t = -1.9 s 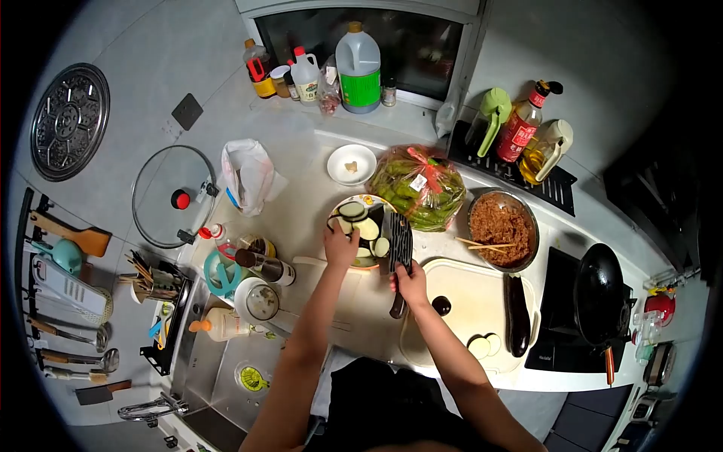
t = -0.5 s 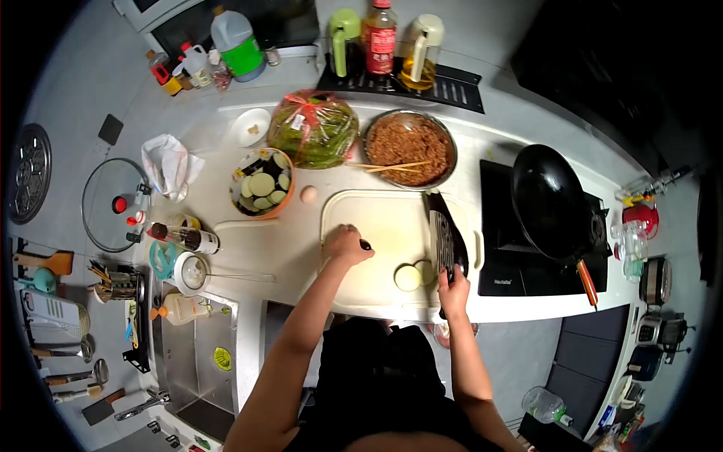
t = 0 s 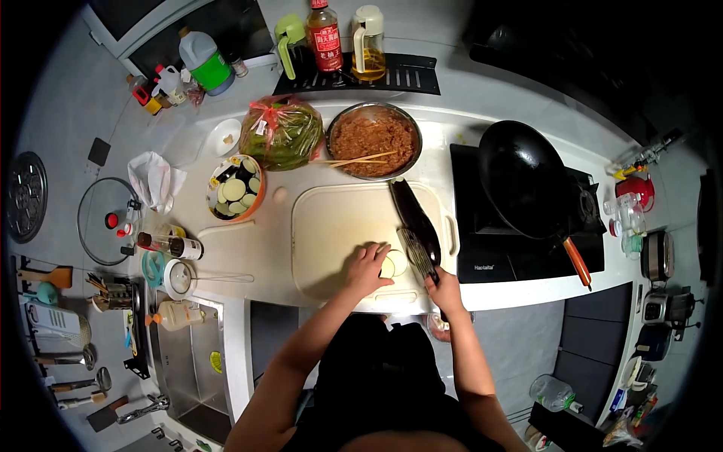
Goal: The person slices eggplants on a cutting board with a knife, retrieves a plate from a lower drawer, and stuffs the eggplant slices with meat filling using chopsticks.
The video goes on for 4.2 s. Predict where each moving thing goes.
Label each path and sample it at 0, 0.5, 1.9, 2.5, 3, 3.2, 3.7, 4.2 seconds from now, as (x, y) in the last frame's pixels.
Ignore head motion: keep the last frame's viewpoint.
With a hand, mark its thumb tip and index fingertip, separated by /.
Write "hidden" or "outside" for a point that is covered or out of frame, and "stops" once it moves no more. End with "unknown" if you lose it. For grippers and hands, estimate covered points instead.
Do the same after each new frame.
dark cleaver knife: (421, 260) (406, 254) (386, 242) (455, 236) (384, 238) (383, 238) (374, 244) (372, 231)
long purple eggplant: (417, 220) (417, 220) (417, 220) (399, 234) (324, 247) stops
left hand: (390, 278)/(388, 250) (385, 268)/(374, 241) (346, 214)/(344, 206) (411, 228)/(387, 204) (340, 258)/(341, 227) stops
right hand: (427, 277)/(432, 276) (410, 267)/(409, 270) (389, 257)/(395, 255) (456, 254)/(454, 258) (392, 259)/(397, 251) (393, 260)/(399, 252) (381, 265)/(389, 262) (380, 254)/(387, 251)

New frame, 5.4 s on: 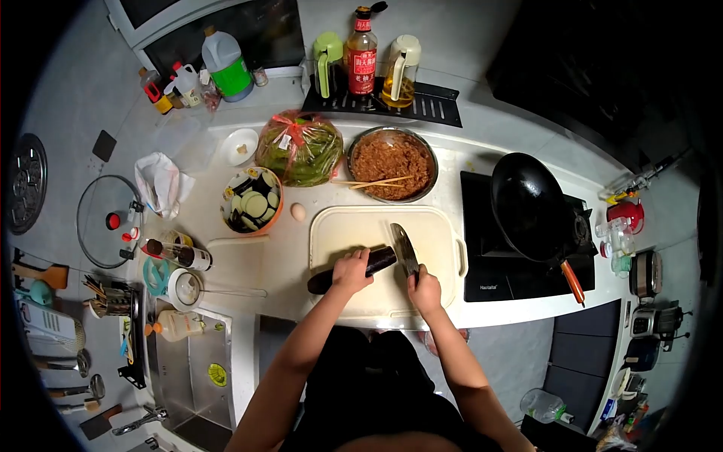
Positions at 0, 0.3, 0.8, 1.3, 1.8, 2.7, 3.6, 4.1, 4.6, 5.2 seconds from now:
dark cleaver knife: (407, 255) (407, 265) (393, 249) (403, 264) (387, 245) (400, 265) (398, 266) (391, 247) (396, 266) (379, 252)
right hand: (412, 274)/(418, 273) (414, 285)/(421, 282) (400, 269)/(407, 268) (412, 284)/(419, 283) (394, 266)/(401, 265) (410, 286)/(417, 285) (407, 285)/(414, 285) (396, 266)/(403, 265) (407, 284)/(414, 285) (388, 272)/(396, 270)

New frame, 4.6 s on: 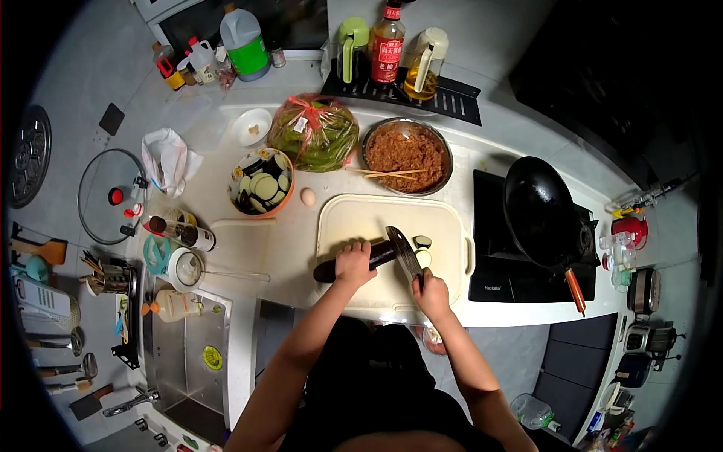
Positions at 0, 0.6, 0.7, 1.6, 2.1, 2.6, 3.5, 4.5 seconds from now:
dark cleaver knife: (407, 259) (390, 244) (396, 246) (386, 239) (406, 258) (401, 254) (400, 259) (399, 261)
right hand: (416, 278)/(423, 280) (397, 265)/(405, 264) (404, 269)/(412, 268) (394, 260)/(401, 261) (415, 278)/(423, 278) (409, 274)/(416, 275) (409, 279)/(417, 278) (410, 280)/(418, 282)

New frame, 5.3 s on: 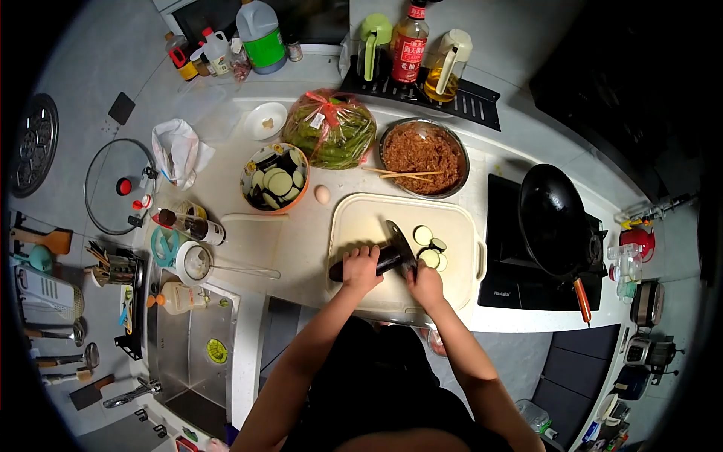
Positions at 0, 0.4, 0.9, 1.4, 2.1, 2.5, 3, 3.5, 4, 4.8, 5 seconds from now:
dark cleaver knife: (403, 249) (408, 262) (398, 246) (420, 261) (401, 249) (416, 263) (405, 256) (421, 258) (413, 269) stops
right hand: (409, 270)/(417, 269) (418, 286)/(426, 286) (405, 270)/(413, 269) (428, 283)/(435, 283) (408, 270)/(415, 268) (425, 285)/(432, 284) (412, 279)/(420, 278) (426, 277)/(432, 277) (423, 290)/(431, 289) stops

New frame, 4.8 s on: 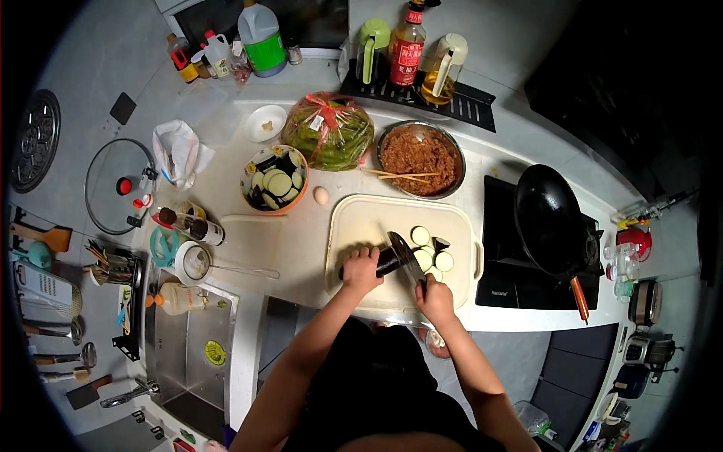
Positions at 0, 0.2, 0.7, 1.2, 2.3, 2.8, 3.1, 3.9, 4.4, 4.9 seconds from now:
dark cleaver knife: (408, 262) (407, 267) (390, 246) (413, 263) (410, 258) (404, 258) (393, 244) (408, 268) (391, 249) (406, 267)
right hand: (418, 286)/(426, 285) (418, 289)/(427, 289) (397, 268)/(404, 268) (423, 285)/(431, 285) (419, 280)/(427, 281) (413, 280)/(421, 280) (400, 267)/(407, 265) (420, 289)/(428, 288) (401, 269)/(408, 268) (419, 289)/(426, 286)

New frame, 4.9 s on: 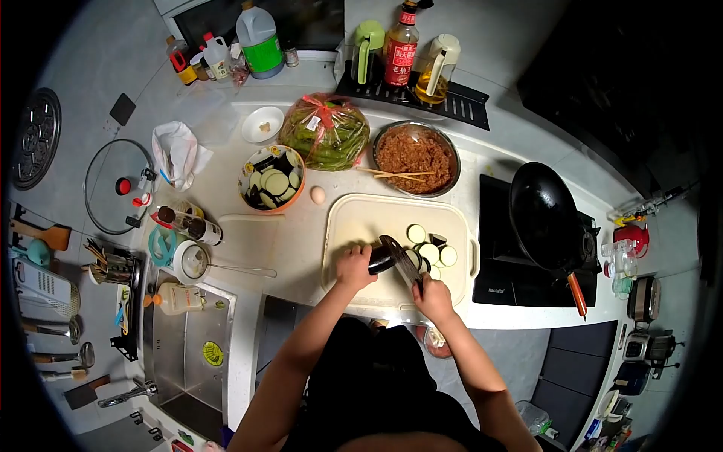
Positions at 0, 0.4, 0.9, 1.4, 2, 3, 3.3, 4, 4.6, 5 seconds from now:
dark cleaver knife: (402, 263) (387, 251) (411, 256) (407, 263) (393, 246) (398, 256) (392, 246) (406, 265) (388, 245) (399, 253)
right hand: (415, 285)/(422, 282) (396, 271)/(403, 272) (417, 274)/(423, 275) (418, 284)/(425, 284) (401, 267)/(408, 267) (407, 276)/(414, 277) (399, 268)/(406, 269) (415, 285)/(423, 284) (393, 264)/(400, 264) (408, 274)/(415, 276)

